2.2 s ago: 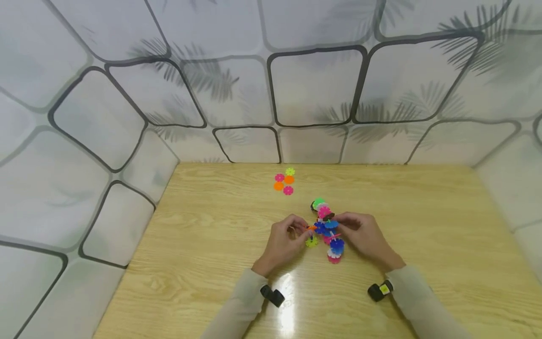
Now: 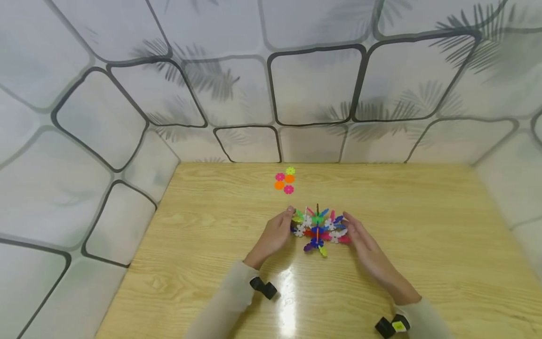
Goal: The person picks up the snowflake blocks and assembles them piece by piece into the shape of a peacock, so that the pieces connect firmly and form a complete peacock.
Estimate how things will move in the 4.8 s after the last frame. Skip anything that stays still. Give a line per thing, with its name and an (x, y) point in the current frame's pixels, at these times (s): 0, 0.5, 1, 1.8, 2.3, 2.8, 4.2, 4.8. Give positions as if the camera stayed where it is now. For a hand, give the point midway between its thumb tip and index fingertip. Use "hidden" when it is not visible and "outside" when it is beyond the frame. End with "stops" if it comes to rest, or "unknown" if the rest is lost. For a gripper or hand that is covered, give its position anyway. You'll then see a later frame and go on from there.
blue, orange and yellow block cluster: (316, 244) (320, 230) stops
orange snowflake block: (290, 179) (290, 179) (290, 179) (292, 183) (293, 187) (289, 192) hidden hidden
yellow snowflake block: (290, 171) (290, 171) (290, 171) (290, 171) (290, 171) (290, 171) (290, 191) (288, 192)
left hand: (294, 210) (287, 209) (288, 188) (288, 192) (282, 193) stops
right hand: (348, 218) (352, 210) (300, 174) (293, 184) (294, 189) (291, 196) (294, 194) (290, 196)

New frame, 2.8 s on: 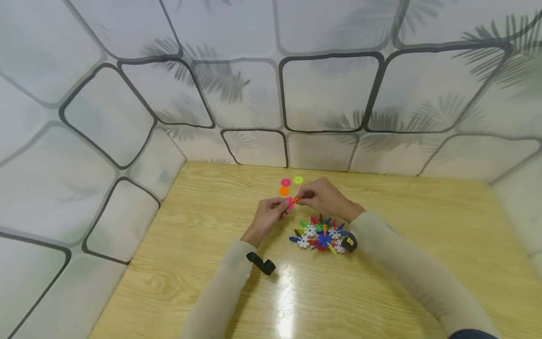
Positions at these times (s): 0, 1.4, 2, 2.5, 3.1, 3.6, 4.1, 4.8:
pink snowflake block: (290, 202) (288, 199) (287, 201) (284, 200) (279, 199) (282, 195) (286, 194) (281, 195)
orange snowflake block: (295, 200) hidden hidden hidden (270, 198) (272, 194) (277, 193) (273, 196)
yellow snowflake block: (298, 180) (296, 200) (294, 201) (291, 198) (286, 194) stops
orange snowflake block: (285, 191) (285, 191) (285, 191) (285, 191) (292, 192) (294, 197) (291, 198) (284, 203)
left hand: (290, 203) (288, 201) (288, 204) (281, 204) (278, 203) (281, 198) (286, 198) (280, 201)
right hand: (297, 203) (300, 202) (295, 203) (292, 200) (288, 195) (297, 199) (294, 202) (298, 197)

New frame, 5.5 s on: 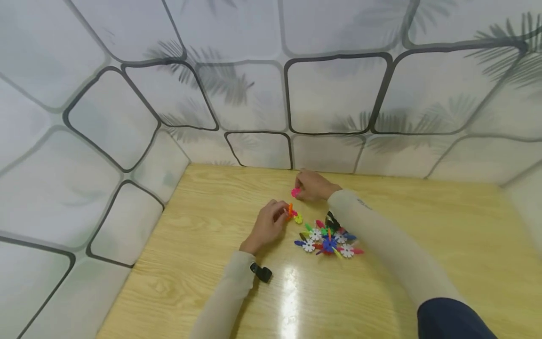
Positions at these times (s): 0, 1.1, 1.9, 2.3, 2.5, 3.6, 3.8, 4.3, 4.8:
blue, orange and yellow block cluster: (329, 245) (329, 245) (329, 245) (329, 245) (329, 245) (329, 245) (329, 245) (333, 260) (334, 261)
yellow snowflake block: (298, 218) (301, 225) (297, 224) (296, 222) (295, 222) (299, 220) (301, 220) (308, 227) (310, 228)
orange snowflake block: (290, 209) (294, 215) (292, 215) (291, 213) (290, 212) (297, 209) (299, 207) (313, 213) (314, 215)
pink snowflake block: (296, 192) (300, 208) (299, 210) (298, 209) (298, 210) (305, 207) (307, 207) (321, 215) (323, 216)
left hand: (289, 212) (293, 218) (290, 216) (289, 217) (289, 217) (296, 211) (298, 210) (310, 215) (312, 216)
right hand: (296, 192) (301, 204) (300, 205) (299, 205) (300, 206) (321, 219) (321, 218) (320, 219) (332, 226)

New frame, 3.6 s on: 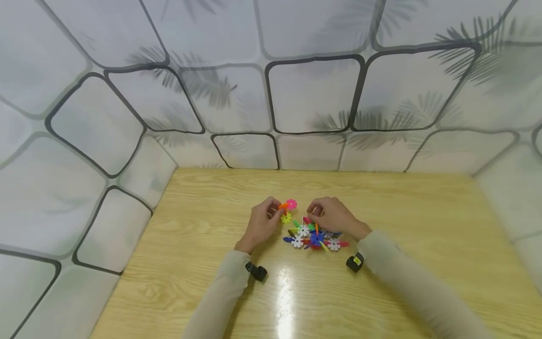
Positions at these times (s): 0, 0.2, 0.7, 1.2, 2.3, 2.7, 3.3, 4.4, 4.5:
multicolored snowflake block assembly: (315, 236) (315, 236) (311, 237) (311, 237) (310, 239) (308, 239) (311, 247) (324, 249) (325, 248)
blue, orange and yellow block cluster: (317, 240) (317, 240) (319, 253) (320, 254) (320, 256) (317, 258) (326, 261) (341, 253) (342, 254)
yellow snowflake block: (286, 218) (288, 217) (296, 223) (297, 225) (297, 225) (297, 226) (297, 231) (301, 249) (302, 249)
orange snowflake block: (284, 206) (286, 205) (299, 210) (301, 211) (299, 212) (300, 213) (297, 220) (302, 236) (303, 236)
pink snowflake block: (291, 204) (293, 204) (307, 211) (308, 211) (307, 212) (308, 214) (305, 220) (312, 239) (311, 238)
left hand: (283, 209) (285, 208) (296, 211) (298, 213) (298, 214) (299, 214) (295, 221) (300, 239) (301, 238)
right hand: (307, 216) (307, 214) (307, 215) (317, 221) (315, 236) (313, 239) (318, 248) (330, 241) (331, 239)

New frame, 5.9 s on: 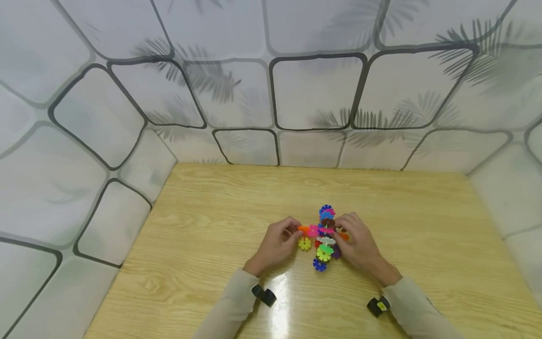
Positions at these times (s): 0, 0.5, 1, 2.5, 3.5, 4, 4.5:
white and pink block cluster: hidden hidden hidden (314, 210) (314, 212) (311, 212) (319, 196)
left hand: (302, 232) (302, 234) (300, 235) (307, 191) (312, 206) (309, 203) (309, 187)
right hand: (332, 230) (326, 232) (331, 235) (336, 245) (344, 238) (341, 211) (321, 191)

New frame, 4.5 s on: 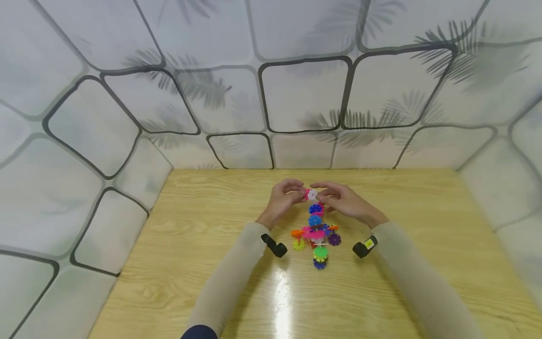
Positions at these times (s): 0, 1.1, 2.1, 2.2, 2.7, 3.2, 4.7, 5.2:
multicolored snowflake block assembly: (318, 236) (325, 239) (304, 213) (304, 213) (303, 211) (296, 207) (298, 207) (293, 202)
blue, orange and yellow block cluster: (332, 233) (337, 232) (313, 223) (313, 223) (312, 222) (298, 221) (300, 220) (296, 214)
yellow snowflake block: (299, 244) (307, 254) (290, 208) (289, 208) (288, 208) hidden hidden hidden
orange snowflake block: (297, 234) (303, 242) (292, 199) (292, 199) (292, 200) (291, 196) hidden hidden
white and pink block cluster: (313, 196) (327, 205) (331, 210) (330, 211) (329, 217) (326, 212) (321, 214) (318, 211)
left hand: (303, 188) (308, 241) (294, 187) (303, 192) (298, 209) (285, 200) (293, 203) (290, 198)
right hand: (315, 191) (325, 199) (331, 202) (328, 207) (326, 219) (324, 213) (316, 215) (312, 212)

